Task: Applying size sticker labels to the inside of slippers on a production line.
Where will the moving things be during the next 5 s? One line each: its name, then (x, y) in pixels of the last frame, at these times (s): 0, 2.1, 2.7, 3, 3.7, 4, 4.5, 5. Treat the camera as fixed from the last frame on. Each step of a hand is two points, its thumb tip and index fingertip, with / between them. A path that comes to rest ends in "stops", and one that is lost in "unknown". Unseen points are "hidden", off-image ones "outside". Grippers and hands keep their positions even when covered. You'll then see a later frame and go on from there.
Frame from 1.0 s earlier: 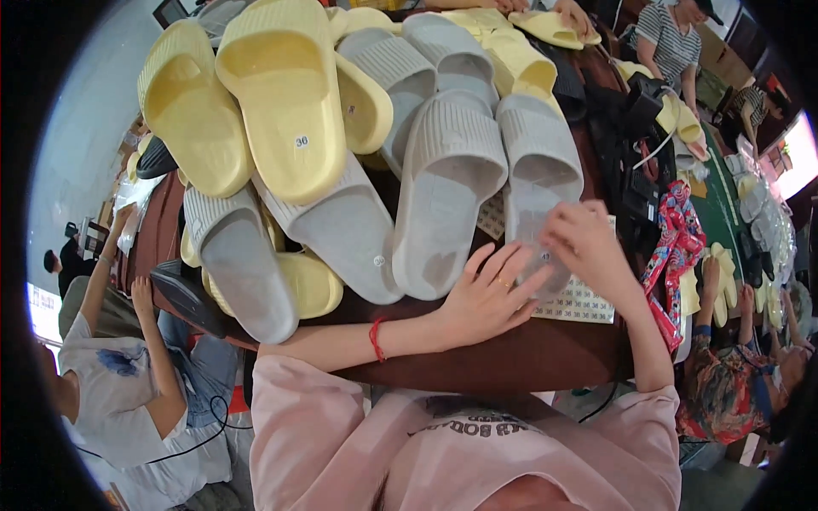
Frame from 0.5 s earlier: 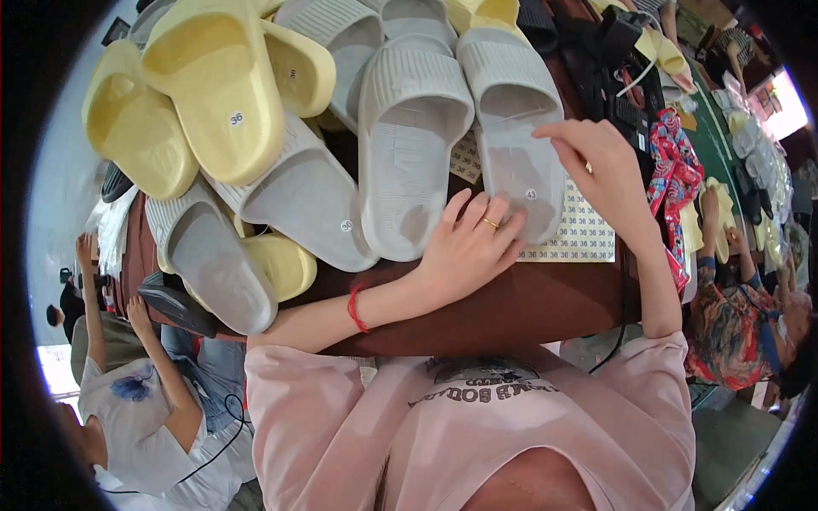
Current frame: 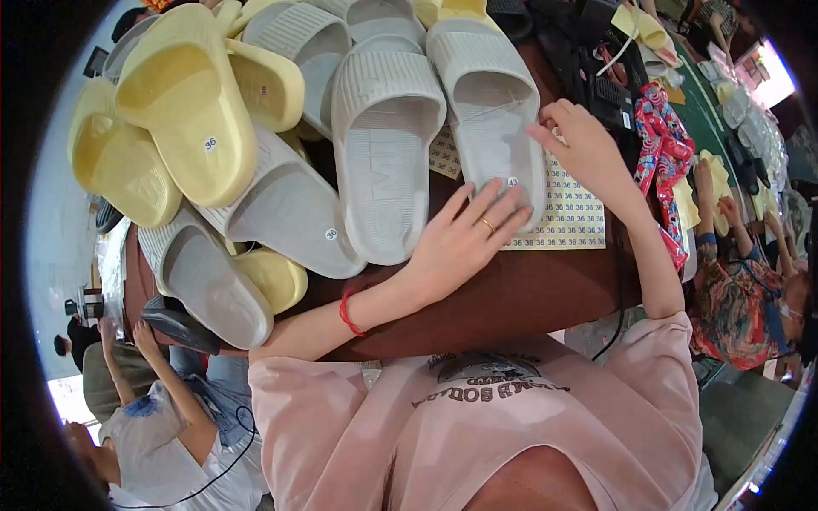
gray slipper with size 43 sticker: (492, 121) (467, 29) stops
yellow slipper with size 36 sticker: (189, 105) (356, 235) (325, 208) (174, 138) (120, 70) (105, 89) hidden hidden
yellow slipper: (121, 156) (259, 351) (223, 307) (58, 259) (91, 186) hidden hidden hidden
gray ribbed slipper: hidden hidden (756, 127) (759, 114) (535, 209) (634, 116) (423, 169) (407, 168)
gray ribbed slipper: hidden hidden hidden (663, 140) (573, 122) (508, 117) (559, 202) (544, 176)
left hand: (493, 236)/(522, 209) (364, 246)/(399, 218) (337, 300)/(335, 222) (92, 105)/(116, 66) (112, 80)/(108, 94) unknown
right hand: (533, 128)/(543, 119) (708, 180)/(710, 164) (793, 215)/(809, 209) (788, 239)/(803, 227) (607, 306)/(616, 219) (695, 249)/(702, 169) (449, 176)/(425, 145) (532, 146)/(518, 79)

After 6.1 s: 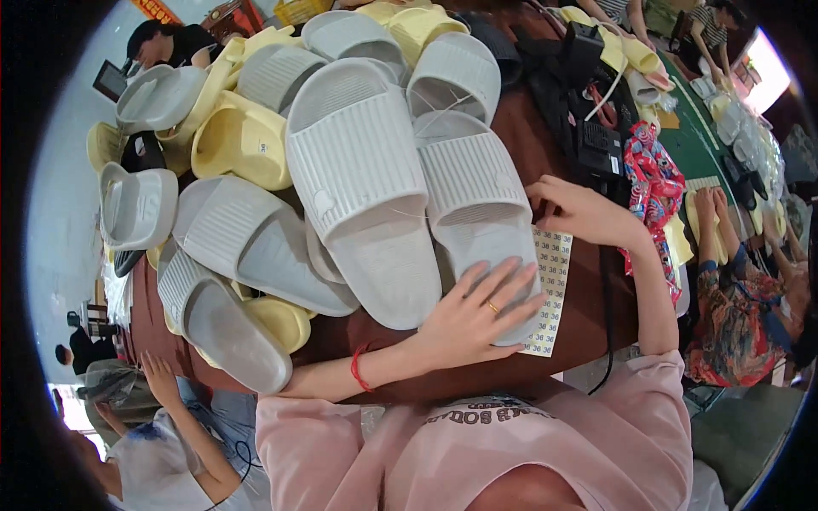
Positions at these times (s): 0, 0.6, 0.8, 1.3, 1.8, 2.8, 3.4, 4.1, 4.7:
gray ribbed slipper: (362, 192) (362, 192) (362, 192) (362, 192) (373, 187) (208, 277) (191, 165) (198, 147) (201, 130)
gray ribbed slipper: (479, 224) (483, 220) (484, 223) (488, 314) (488, 314) (197, 198) (224, 88) (241, 66) (242, 10)
yellow sheet of size 36 stickers: (547, 287) (567, 117) (585, 112) (491, 242) (616, 222) (565, 246) (556, 245) (552, 247) (551, 250)
left hand: (517, 346)/(544, 297) (522, 342)/(545, 305) (520, 341)/(541, 294) (474, 267)/(420, 192) (443, 216)/(409, 192) (206, 255)/(197, 194) (177, 95)/(198, 55) (176, 112)/(201, 60) (179, 125)/(208, 67)
right hand: (537, 232)/(517, 187) (630, 120)/(637, 112) (635, 121)/(635, 104) (538, 200)/(518, 191) (572, 152)/(556, 155) (541, 192)/(524, 228) (544, 185)/(521, 219) (544, 190)/(519, 221) (542, 194)/(517, 224)

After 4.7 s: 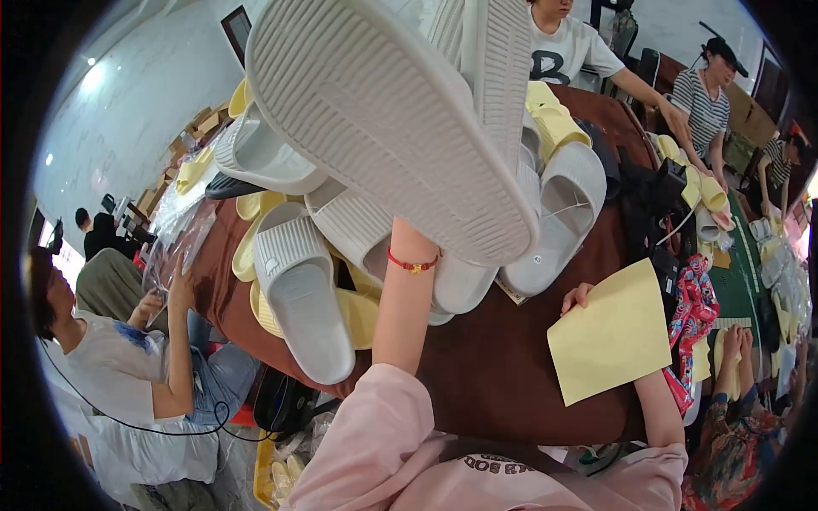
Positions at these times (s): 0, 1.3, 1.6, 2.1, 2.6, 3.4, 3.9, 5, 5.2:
gray ribbed slipper: (390, 128) (366, 95) (419, 146) (559, 219) (572, 268) (572, 268) (572, 268) (532, 284) (524, 286)
gray ribbed slipper: (496, 70) (513, 141) (554, 184) (587, 289) (553, 369) stops
yellow sheet of size 36 stickers: (611, 332) (608, 336) (625, 330) (678, 312) (607, 296) (621, 306) (624, 315) (694, 293) (662, 306)
left hand: (390, 114)/(418, 83) (480, 92)/(465, 59) (507, 139)/(497, 115) (575, 278)/(569, 247) (621, 245)/(614, 231) (633, 280)/(630, 275) (643, 262)/(626, 281) (608, 243)/(597, 224) (600, 224)/(583, 209)
right hand: (614, 291)/(587, 310) (604, 293)/(582, 313) (632, 286)/(607, 296) (667, 258)/(658, 260) (653, 268)/(664, 252) (644, 276)/(656, 260) (640, 280)/(650, 274) (712, 253)/(697, 231) (700, 258)/(691, 220)

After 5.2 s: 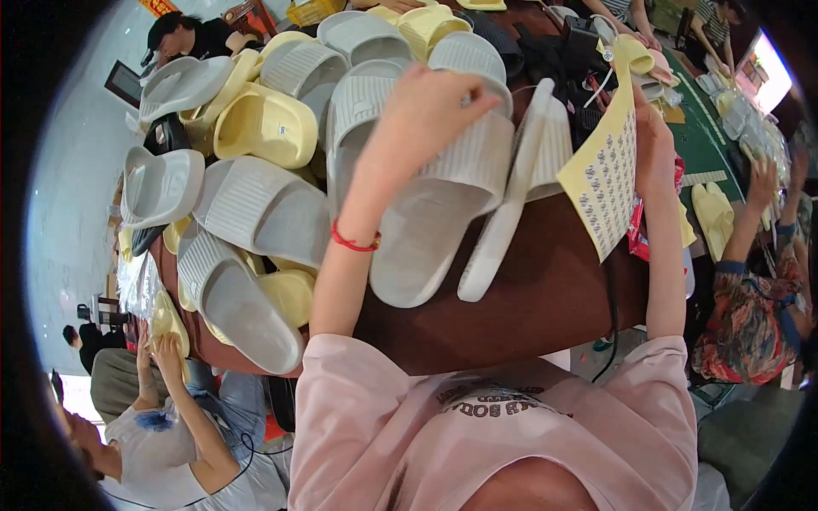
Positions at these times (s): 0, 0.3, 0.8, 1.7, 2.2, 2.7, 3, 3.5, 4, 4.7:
gray ribbed slipper: (437, 198) (315, 165) (373, 193) stops
gray ribbed slipper: (518, 185) (453, 164) (492, 173) (492, 161) (492, 137) (499, 153) stops
yellow sheet of size 36 stickers: (606, 172) (573, 216) (553, 202) (569, 259) stops
small round size sticker: hidden (554, 97) (551, 87) (561, 74) (555, 149) (527, 224) stops
left hand: (491, 100)/(468, 92) (281, 60)/(265, 75) (499, 140)/(493, 97) (467, 83)/(440, 70) (526, 279)/(533, 241) (525, 302)/(539, 267) (529, 301)/(543, 265) (520, 287)/(526, 248) (512, 293)/(516, 260) (519, 286)/(520, 256)
right hand: (637, 107)/(613, 69) (596, 153)/(569, 99) (562, 147)/(555, 96) (538, 154)/(561, 84) (569, 133)/(564, 128) (534, 207)/(537, 221) (534, 206)/(538, 221) (538, 207)/(536, 215) (534, 221)/(537, 215) (530, 219)/(534, 201)

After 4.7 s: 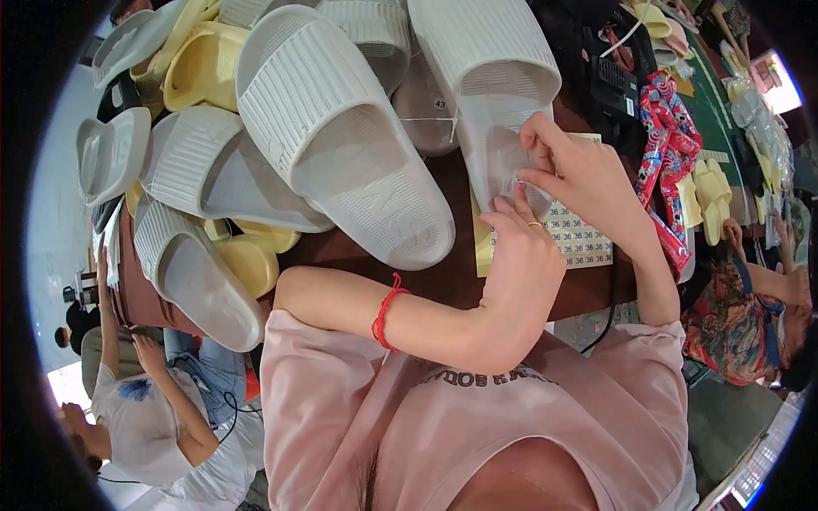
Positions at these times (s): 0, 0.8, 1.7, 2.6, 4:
gray ribbed slipper: (343, 138) (343, 138) (359, 79) (389, 72) outside
gray ribbed slipper: (495, 92) (492, 78) (512, 82) (549, 70) outside
small round size sticker: (518, 180) hidden (559, 174) (560, 159) hidden
left hand: (509, 250)/(513, 216) (520, 250)/(514, 236) (492, 194)/(480, 140) (465, 118)/(460, 44) outside
right hand: (528, 173)/(535, 153) (531, 176)/(531, 148) (558, 98)/(553, 74) (597, 86)/(580, 61) (582, 144)/(582, 82)

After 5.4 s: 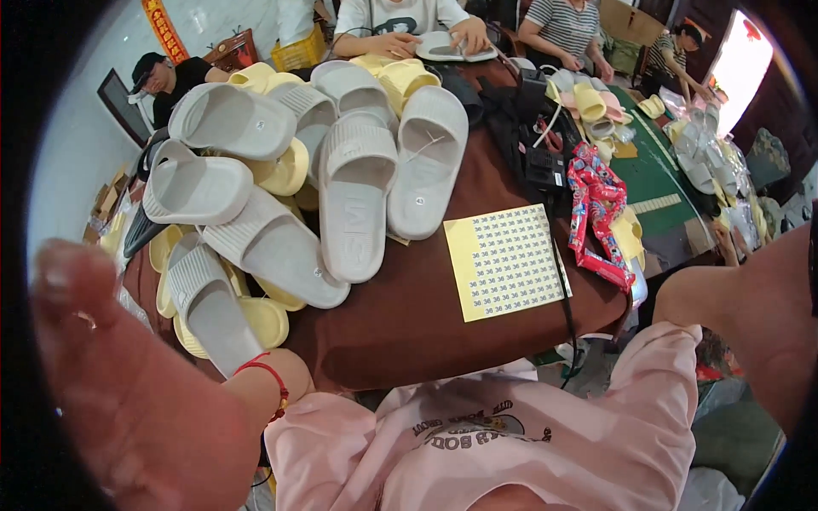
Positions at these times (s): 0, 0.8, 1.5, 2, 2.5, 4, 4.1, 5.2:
yellow ribbed slipper: hidden hidden hidden hidden hidden (430, 190) (428, 200) (438, 283)
yellow ribbed slipper: hidden hidden hidden hidden hidden (524, 236) (519, 233) (494, 223)

